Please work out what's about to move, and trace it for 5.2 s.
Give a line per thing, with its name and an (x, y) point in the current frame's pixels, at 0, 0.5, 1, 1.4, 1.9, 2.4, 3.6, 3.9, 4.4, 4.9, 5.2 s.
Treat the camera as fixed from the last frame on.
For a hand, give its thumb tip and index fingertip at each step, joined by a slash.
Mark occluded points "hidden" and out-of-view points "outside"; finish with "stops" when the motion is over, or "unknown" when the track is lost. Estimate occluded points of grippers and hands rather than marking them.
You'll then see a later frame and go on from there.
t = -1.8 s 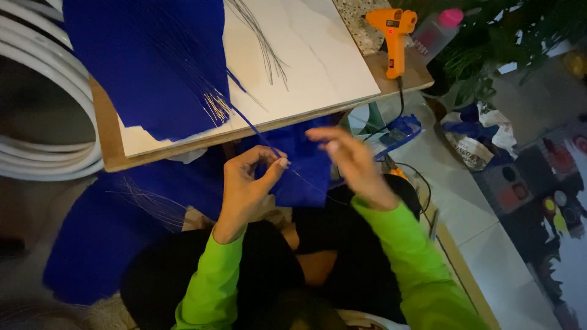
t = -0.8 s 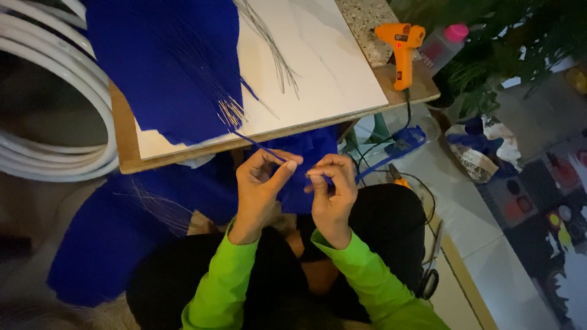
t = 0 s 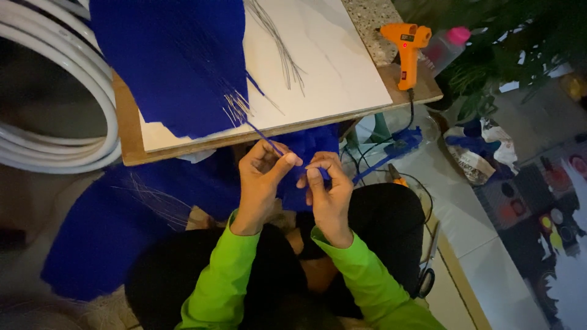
narrow blue paper strip: (365, 172) (327, 173) (323, 177) (323, 176) (321, 184) (306, 179) (326, 180) (326, 179) (319, 187) stops
left hand: (298, 155)/(290, 159) (303, 164)/(301, 161) (299, 159)/(288, 163) (297, 156)/(289, 162) (298, 158)/(287, 163) (297, 173)/(297, 170) (305, 162)/(295, 163) (304, 161)/(298, 164) (303, 159)/(292, 163) (303, 157)/(295, 160) (304, 156)/(299, 158)
right hand: (311, 163)/(305, 175) (317, 163)/(311, 173) (308, 166)/(301, 172) (312, 167)/(307, 175) (305, 171)/(301, 175) (313, 173)/(309, 179) (315, 172)/(305, 175) (314, 171)/(307, 177) (305, 173)/(304, 171) stops

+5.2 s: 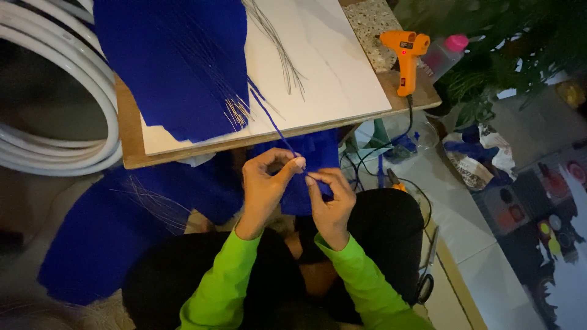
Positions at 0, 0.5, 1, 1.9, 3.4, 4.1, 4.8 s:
blue paper-wrapped wire stem: (293, 151) (290, 147) (300, 159) (295, 155) (284, 154) (266, 147) (277, 152)
orange hot glue gun: (406, 53) (406, 53) (406, 53) (406, 53) (406, 53) (401, 128) (343, 194)
narrow blue paper strip: (324, 189) (326, 193) (327, 185) (329, 184) hidden hidden (295, 162)
left hand: (305, 159)/(300, 161) (296, 155)/(293, 155) (311, 173)/(310, 169) (308, 165)/(304, 165) (292, 159)/(289, 162) (271, 149)/(269, 155) (284, 156)/(282, 157)
right hand: (309, 174)/(309, 176) (309, 181)/(310, 181) (312, 178)/(311, 180) (313, 172)/(309, 172) (381, 115)/(384, 113) (403, 135)/(388, 131) (334, 199)/(347, 222)

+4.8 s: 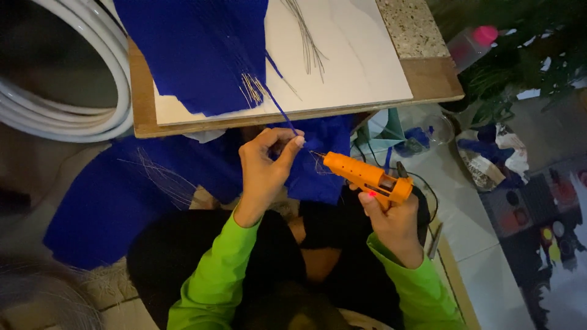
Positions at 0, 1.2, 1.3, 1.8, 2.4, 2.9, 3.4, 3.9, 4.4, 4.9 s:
orange hot glue gun: (371, 182) (372, 182) (370, 180) (371, 181) (374, 183) (373, 183) (372, 182) (376, 181) (389, 171) (488, 38)
right hand: (355, 185)/(366, 211) (356, 191)/(370, 200) (358, 191)/(375, 202) (359, 190)/(379, 207) (364, 191)/(382, 205) (362, 190)/(380, 207) (359, 190)/(380, 210) (365, 191)/(383, 206) (399, 178)/(373, 180) (474, 46)/(474, 42)

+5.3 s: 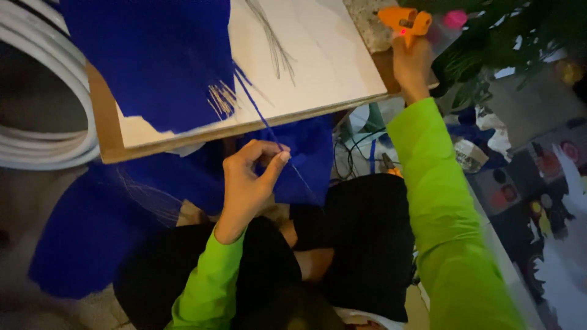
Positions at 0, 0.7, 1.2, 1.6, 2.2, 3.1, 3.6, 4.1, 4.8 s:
blue paper-wrapped wire stem: (279, 145) (286, 151) (283, 151) (285, 147) (283, 145) (290, 147) (292, 153) (293, 152) (287, 150)
orange hot glue gun: (405, 27) (413, 43) stops
narrow blue paper strip: hidden (307, 169) (327, 177) (325, 171) (320, 171) (328, 175) (329, 185) (311, 172) (325, 181)
left hand: (287, 155)/(285, 156) (295, 163)/(290, 165) (297, 160)/(291, 163) (301, 157)/(293, 155) (303, 156)/(289, 164) (306, 161)/(297, 163) (307, 167)/(300, 169) (308, 169)/(303, 166) (301, 159)/(292, 164)
right hand: (398, 38)/(401, 37) (321, 164)/(292, 154) (311, 164)/(308, 169) (314, 163)/(310, 170) (310, 166)/(305, 173) (315, 166)/(309, 172) (319, 173)/(308, 180) (319, 166)/(313, 176) (314, 166)/(306, 174)

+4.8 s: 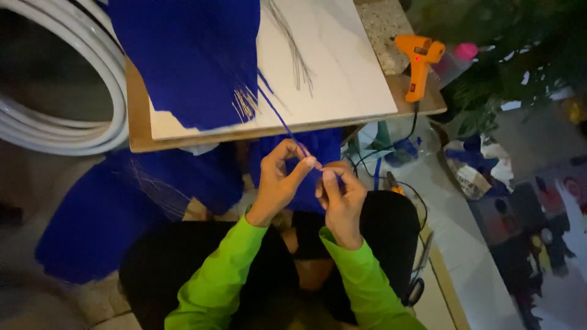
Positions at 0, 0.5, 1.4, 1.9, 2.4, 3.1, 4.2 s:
blue paper-wrapped wire stem: (303, 150) (303, 156) (304, 149) (314, 151) (309, 146) (308, 144) (310, 141)
narrow blue paper strip: (338, 182) (326, 183) (335, 194) (344, 180) (340, 179) (335, 173) (334, 183)
left hand: (316, 159)/(306, 164) (319, 172)/(317, 170) (317, 161)/(309, 166) (324, 165)/(322, 160) (321, 158)/(318, 153) (320, 160)/(317, 162) (319, 157)/(315, 159)
right hand: (327, 166)/(319, 174) (327, 170)/(322, 177) (318, 176)/(320, 174) (329, 167)/(329, 171) (324, 167)/(325, 171) stops

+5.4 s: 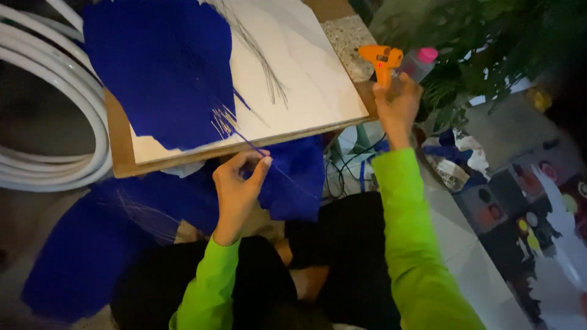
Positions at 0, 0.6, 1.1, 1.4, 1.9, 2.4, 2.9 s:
orange hot glue gun: (382, 65) (373, 146) (345, 189) (330, 192) (331, 193) stops
right hand: (374, 85)/(401, 77) (372, 155)/(361, 154) (345, 206)/(340, 187) (320, 197)/(330, 219) (324, 200)/(334, 223) (330, 202)/(332, 208) (332, 204)/(339, 209)

